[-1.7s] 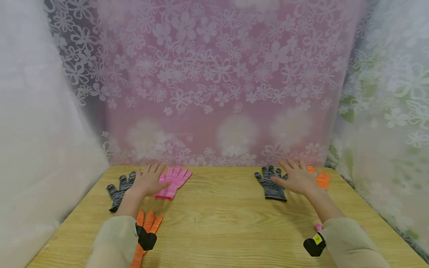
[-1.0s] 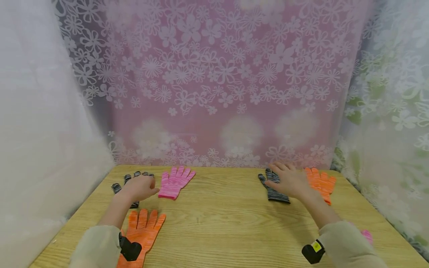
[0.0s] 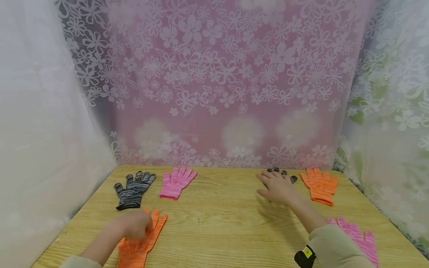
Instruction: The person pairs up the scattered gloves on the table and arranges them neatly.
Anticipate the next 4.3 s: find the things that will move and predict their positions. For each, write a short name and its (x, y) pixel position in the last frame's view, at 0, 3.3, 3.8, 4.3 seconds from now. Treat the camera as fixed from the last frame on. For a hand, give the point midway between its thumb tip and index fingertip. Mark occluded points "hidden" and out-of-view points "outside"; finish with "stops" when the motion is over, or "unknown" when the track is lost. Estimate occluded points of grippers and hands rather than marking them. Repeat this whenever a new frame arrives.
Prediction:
orange knit glove: (139, 240) (182, 233) stops
left hand: (150, 236) (195, 227) stops

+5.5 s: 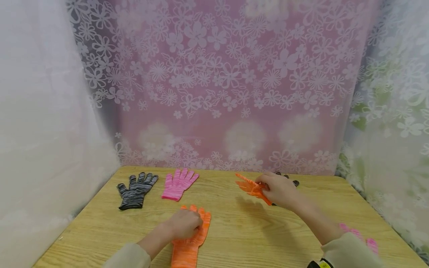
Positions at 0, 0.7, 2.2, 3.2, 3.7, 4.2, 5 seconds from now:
orange knit glove: (254, 189) (227, 197) (189, 229) stops
left hand: (200, 228) (180, 230) (175, 236) (174, 231) (182, 231) (180, 231) (180, 226)
right hand: (262, 187) (235, 195) (189, 236) (182, 246) (183, 248) (184, 261) (187, 266)

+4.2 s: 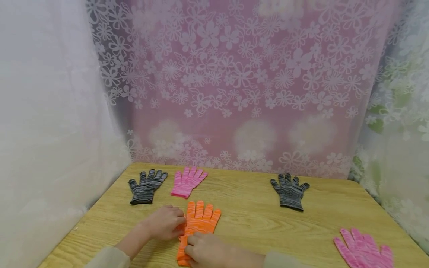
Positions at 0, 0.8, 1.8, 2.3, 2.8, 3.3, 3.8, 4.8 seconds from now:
left hand: (189, 228) (188, 223) (185, 218) (186, 222) (188, 219) (199, 232) (203, 242) (203, 247)
right hand: (192, 257) (195, 262) (196, 264) (193, 264) (195, 266) (204, 261) (221, 219) (218, 212)

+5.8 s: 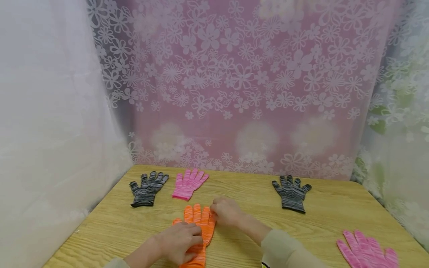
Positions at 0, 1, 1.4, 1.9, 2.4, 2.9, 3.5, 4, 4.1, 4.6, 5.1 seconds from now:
right hand: (218, 214) (210, 211) (210, 211) (208, 209) (212, 217) (214, 217) (202, 210) (200, 208) (201, 208) (199, 206) (202, 210)

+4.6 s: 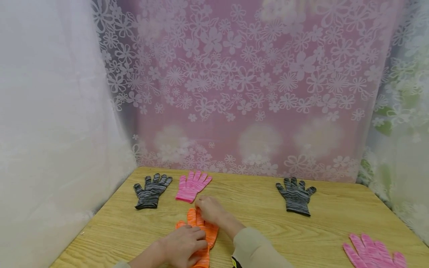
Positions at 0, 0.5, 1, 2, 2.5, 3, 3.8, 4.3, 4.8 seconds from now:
left hand: (210, 253) (210, 254) (209, 254) (196, 215) (199, 209) (197, 210) (197, 222) (187, 221) (186, 225)
right hand: (203, 208) (205, 212) (209, 215) (209, 238) (208, 241) (207, 241) (205, 246) stops

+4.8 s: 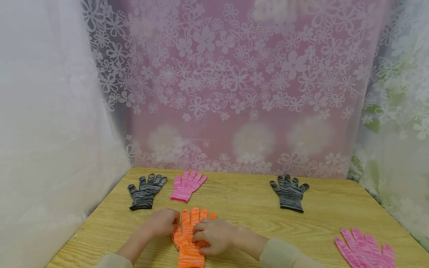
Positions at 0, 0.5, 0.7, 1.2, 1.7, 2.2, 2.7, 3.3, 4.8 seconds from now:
left hand: (181, 224) (178, 227) (178, 227) (187, 234) (188, 241) (198, 250) (200, 251) stops
right hand: (201, 246) (201, 246) (201, 246) (201, 246) (201, 243) (207, 238) (199, 214) (198, 210) (207, 208)

